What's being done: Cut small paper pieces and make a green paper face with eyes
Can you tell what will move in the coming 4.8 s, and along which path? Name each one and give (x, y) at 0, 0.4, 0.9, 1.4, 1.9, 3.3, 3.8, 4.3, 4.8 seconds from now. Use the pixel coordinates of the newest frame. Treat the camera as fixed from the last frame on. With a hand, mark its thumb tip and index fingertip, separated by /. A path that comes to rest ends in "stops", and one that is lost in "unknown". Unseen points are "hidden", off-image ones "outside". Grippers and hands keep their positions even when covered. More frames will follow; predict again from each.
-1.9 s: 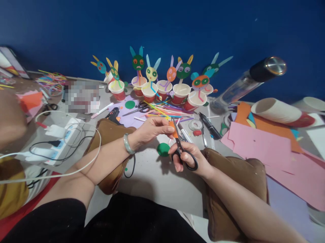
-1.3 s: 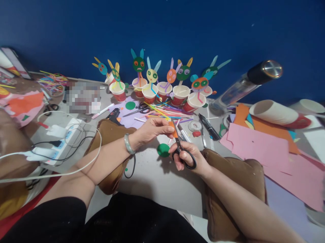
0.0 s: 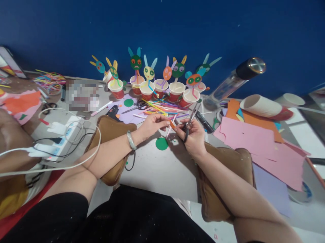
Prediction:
black-handled scissors: (189, 124) (192, 123) (195, 123) (200, 122) (192, 122) (190, 123) stops
right hand: (172, 127)/(182, 122) (174, 127)/(183, 122) (178, 125)/(186, 120) (183, 122)/(191, 119) (176, 126)/(182, 122) (172, 129)/(181, 123) stops

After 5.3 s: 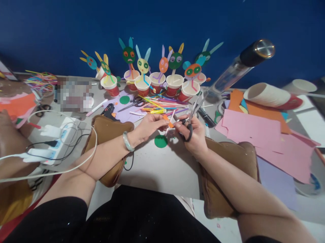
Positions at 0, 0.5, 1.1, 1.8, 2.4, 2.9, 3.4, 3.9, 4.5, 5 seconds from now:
black-handled scissors: (190, 119) (187, 119) (188, 120) (191, 119) (187, 121) (185, 122) (186, 122) (187, 122) (171, 130) (170, 130)
small orange paper piece: (169, 122) (169, 123) (168, 121) (171, 131) (170, 121) (170, 123) (169, 122) (169, 120) (163, 110) (164, 111)
left hand: (172, 121)/(165, 126) (170, 123)/(167, 126) (176, 122)/(169, 124) (174, 131)/(169, 131) (172, 125)/(167, 128) (174, 123)/(169, 126) (174, 123)/(168, 126) (172, 123)/(165, 126) (169, 114)/(161, 118) (169, 115)/(161, 118)
right hand: (175, 123)/(179, 119) (171, 127)/(178, 120) (171, 126)/(178, 120) (173, 126)/(183, 118) (171, 128)/(178, 120) (168, 129)/(178, 121) (168, 129)/(178, 121) (170, 128)/(177, 121) (161, 139)/(165, 134) (160, 137)/(166, 135)

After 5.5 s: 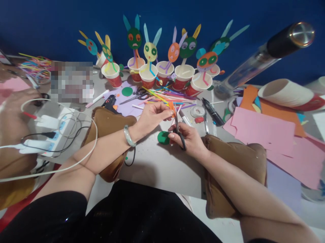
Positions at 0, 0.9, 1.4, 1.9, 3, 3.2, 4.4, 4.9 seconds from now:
black-handled scissors: (177, 126) (179, 125) (199, 118) (198, 119) (201, 117) (204, 117) (196, 118) (197, 118)
small orange paper piece: (171, 107) (171, 107) (176, 122) (177, 130) (178, 127) (177, 121) (174, 118) (177, 125)
left hand: (176, 110)/(168, 115) (174, 109)/(168, 114) (179, 124)/(172, 126) (177, 132)/(174, 132) (183, 128)/(176, 130) (181, 123)/(174, 126) (177, 120)/(174, 122) (182, 127)/(175, 128)
right hand: (165, 135)/(170, 132) (168, 130)/(172, 130) (178, 124)/(187, 114) (179, 121)/(188, 115) (180, 120)/(191, 115) (183, 118)/(194, 114) (178, 124)/(187, 115) (179, 124)/(188, 114)

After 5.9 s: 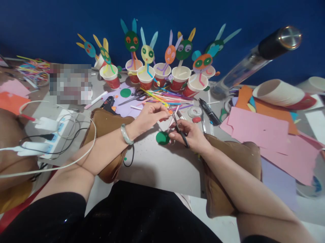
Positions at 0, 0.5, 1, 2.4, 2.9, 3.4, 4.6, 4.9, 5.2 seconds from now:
black-handled scissors: (177, 128) (176, 127) (176, 127) (188, 120) (190, 119) (191, 119) (194, 121) stops
small orange paper piece: (170, 111) (168, 112) (168, 113) (173, 127) (172, 120) (173, 121) (178, 125) stops
left hand: (170, 114)/(166, 118) (169, 116)/(163, 119) (169, 116)/(164, 119) (173, 128)/(169, 131) (174, 124)/(169, 126) (177, 123)/(171, 125) (183, 130)/(179, 126) stops
right hand: (167, 139)/(171, 129) (166, 140)/(170, 131) (165, 139)/(172, 133) (171, 130)/(180, 118) (173, 127)/(182, 117) (174, 124)/(182, 117) (177, 129)/(182, 119) stops

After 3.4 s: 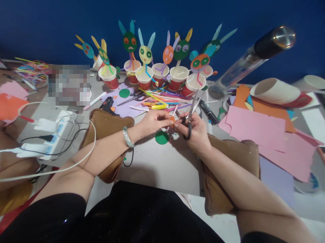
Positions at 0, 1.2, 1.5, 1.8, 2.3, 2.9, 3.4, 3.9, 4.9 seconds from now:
black-handled scissors: (189, 118) (193, 120) (192, 121) (192, 120) (191, 118) (197, 118) (195, 119) (192, 119) (190, 119)
small orange paper piece: (172, 121) (176, 124) (176, 125) (175, 124) (174, 120) (173, 124) (174, 127) (172, 119) (173, 120)
left hand: (176, 122)/(169, 125) (181, 129)/(178, 126) (182, 130)/(176, 126) (182, 128)/(176, 124) (180, 121)/(172, 123) (176, 123)/(171, 126) (180, 126)/(172, 128) (177, 118)/(170, 120) (175, 119)/(172, 121)
right hand: (172, 124)/(180, 117) (176, 129)/(180, 119) (176, 131)/(179, 120) (176, 129)/(180, 118) (172, 125)/(183, 117) (178, 122)/(187, 114) (176, 124)/(185, 115) (173, 124)/(182, 116) (172, 125)/(182, 117)

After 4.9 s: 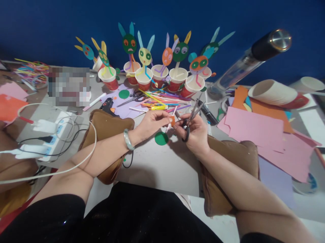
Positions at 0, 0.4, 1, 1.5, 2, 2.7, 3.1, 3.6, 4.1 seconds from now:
black-handled scissors: (189, 120) (190, 120) (192, 119) (192, 118) (194, 118) (192, 118) (194, 118) (192, 118) (174, 125)
small orange paper piece: (172, 121) (173, 120) (180, 136) (181, 136) (173, 124) (174, 126) (174, 125) (173, 126) (169, 117)
left hand: (174, 120)/(172, 122) (177, 121)/(171, 123) (175, 137)/(177, 139) (176, 137)/(179, 137) (176, 124)/(170, 127) (178, 130)/(170, 132) (169, 129)/(171, 128) (176, 126)/(171, 129) (171, 116)/(167, 119)
right hand: (172, 126)/(181, 118) (172, 125)/(182, 118) (172, 125)/(184, 117) (173, 125)/(184, 117) (176, 122)/(184, 115) (174, 123)/(183, 115) (176, 121)/(186, 114) (174, 122)/(183, 115) (163, 134)/(167, 126)

